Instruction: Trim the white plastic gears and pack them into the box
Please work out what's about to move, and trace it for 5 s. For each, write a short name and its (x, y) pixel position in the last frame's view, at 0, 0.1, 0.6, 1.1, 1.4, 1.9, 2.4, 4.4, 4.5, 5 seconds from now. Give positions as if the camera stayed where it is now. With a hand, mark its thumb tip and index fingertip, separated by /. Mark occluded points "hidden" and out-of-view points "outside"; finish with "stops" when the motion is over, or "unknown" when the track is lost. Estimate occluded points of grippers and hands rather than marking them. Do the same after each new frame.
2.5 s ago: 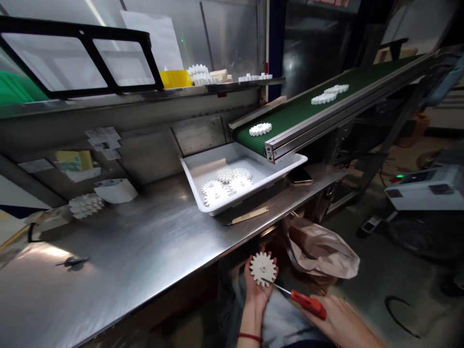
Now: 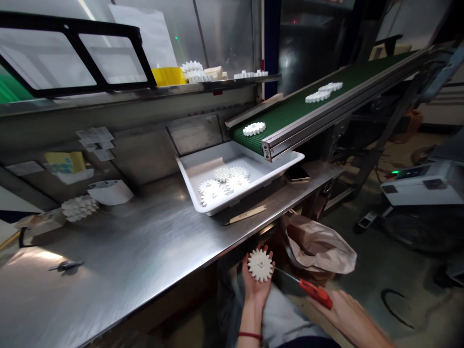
red air blow gun with metal nozzle: (312, 291) (312, 289) (306, 289) (311, 301) (300, 290) (295, 280) (295, 277) (319, 313) (320, 304) (320, 301)
right hand: (312, 295)/(318, 306) (312, 294)/(316, 302) (305, 297)/(308, 303) (309, 307)/(315, 319) (299, 299)/(303, 303) (297, 286)/(304, 294) (297, 279)/(305, 288) (316, 314)/(324, 325) (318, 309)/(324, 321) (320, 302)/(323, 312)

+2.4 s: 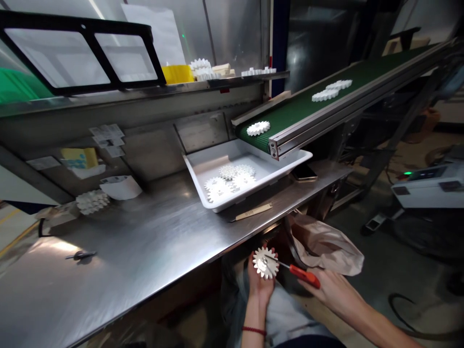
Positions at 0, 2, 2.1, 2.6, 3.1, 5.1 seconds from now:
red air blow gun with metal nozzle: (302, 275) (326, 311) (327, 302) (328, 300) (325, 293) (347, 185)
right hand: (302, 277)/(310, 287) (322, 313)/(329, 324) (324, 308)/(329, 320) (325, 301)/(329, 311) (323, 294)/(328, 302) (337, 183)/(336, 184)

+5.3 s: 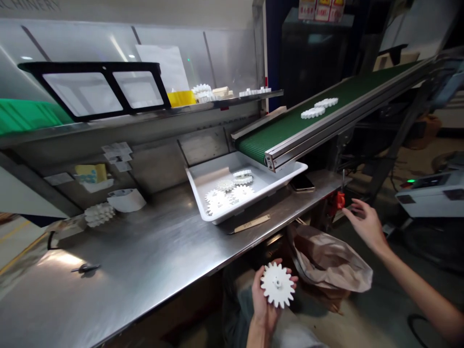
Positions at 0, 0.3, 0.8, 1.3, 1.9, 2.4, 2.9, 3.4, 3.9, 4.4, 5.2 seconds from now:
white plastic gear: (277, 284) (276, 262) (251, 289) (257, 252) (245, 289) (230, 286) (230, 301) (235, 308) (237, 303) (235, 297) (227, 293)
left hand: (264, 264)/(278, 260) (250, 242)/(275, 229) (214, 270)/(234, 241) (218, 286)/(219, 243) (217, 265)/(233, 248) (195, 274)/(218, 245) (199, 275)/(226, 254) (208, 268)/(240, 260) (210, 267)/(238, 256) (209, 264)/(234, 251) (201, 267)/(222, 249)
right hand: (343, 205)/(347, 201) (320, 232)/(310, 226) (266, 287)/(260, 245) (270, 256)/(277, 235) (258, 283)/(254, 256) (241, 296)/(252, 270) (270, 286)/(266, 281) (267, 296)/(263, 293) (269, 293)/(269, 294) (266, 301)/(260, 297) (256, 307)/(254, 301)

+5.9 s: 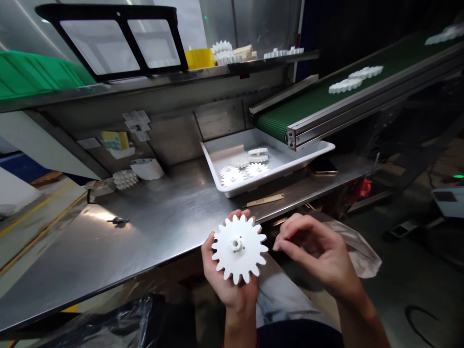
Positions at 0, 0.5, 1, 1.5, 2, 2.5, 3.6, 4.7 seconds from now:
white plastic gear: (239, 249) (243, 254) (254, 244) (267, 271) (275, 256) (277, 266) (252, 254) (249, 250)
left hand: (211, 231)/(231, 214) (205, 242)/(231, 218) (201, 255)/(224, 229) (219, 249)/(256, 239) (210, 261)/(242, 245) (232, 235)/(266, 224) (211, 248)/(230, 226) (210, 251)/(224, 230)
right hand: (280, 244)/(283, 244) (271, 255)/(277, 255) (275, 239)/(278, 219) (277, 243)/(276, 227) (277, 246)/(279, 214) (275, 246)/(271, 223) (277, 239)/(274, 224) (275, 229)/(267, 215)

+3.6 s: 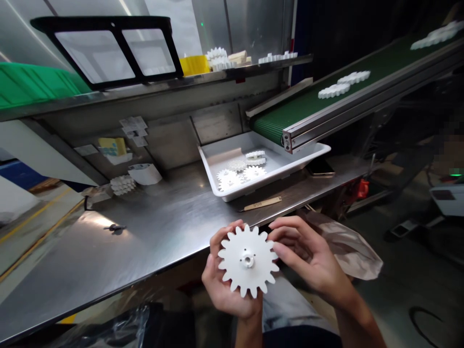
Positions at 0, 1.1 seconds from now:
right hand: (273, 245)/(270, 230) (271, 234)/(263, 220)

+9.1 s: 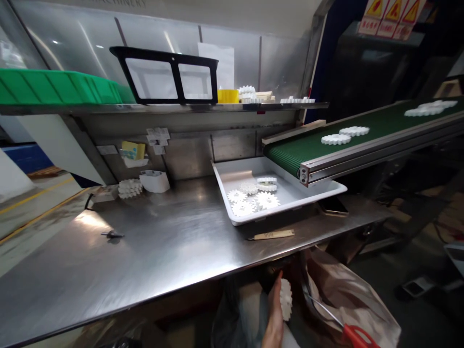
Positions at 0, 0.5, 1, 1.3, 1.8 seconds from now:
white plastic gear: (286, 299) (279, 296) (279, 292) (278, 294) (302, 304)
red air blow gun with metal nozzle: hidden hidden (418, 237) (382, 235) (395, 236)
left hand: (275, 274)/(279, 275) (271, 275)/(277, 274) (271, 273)/(275, 267) (269, 276)/(279, 269) (282, 272)/(301, 268)

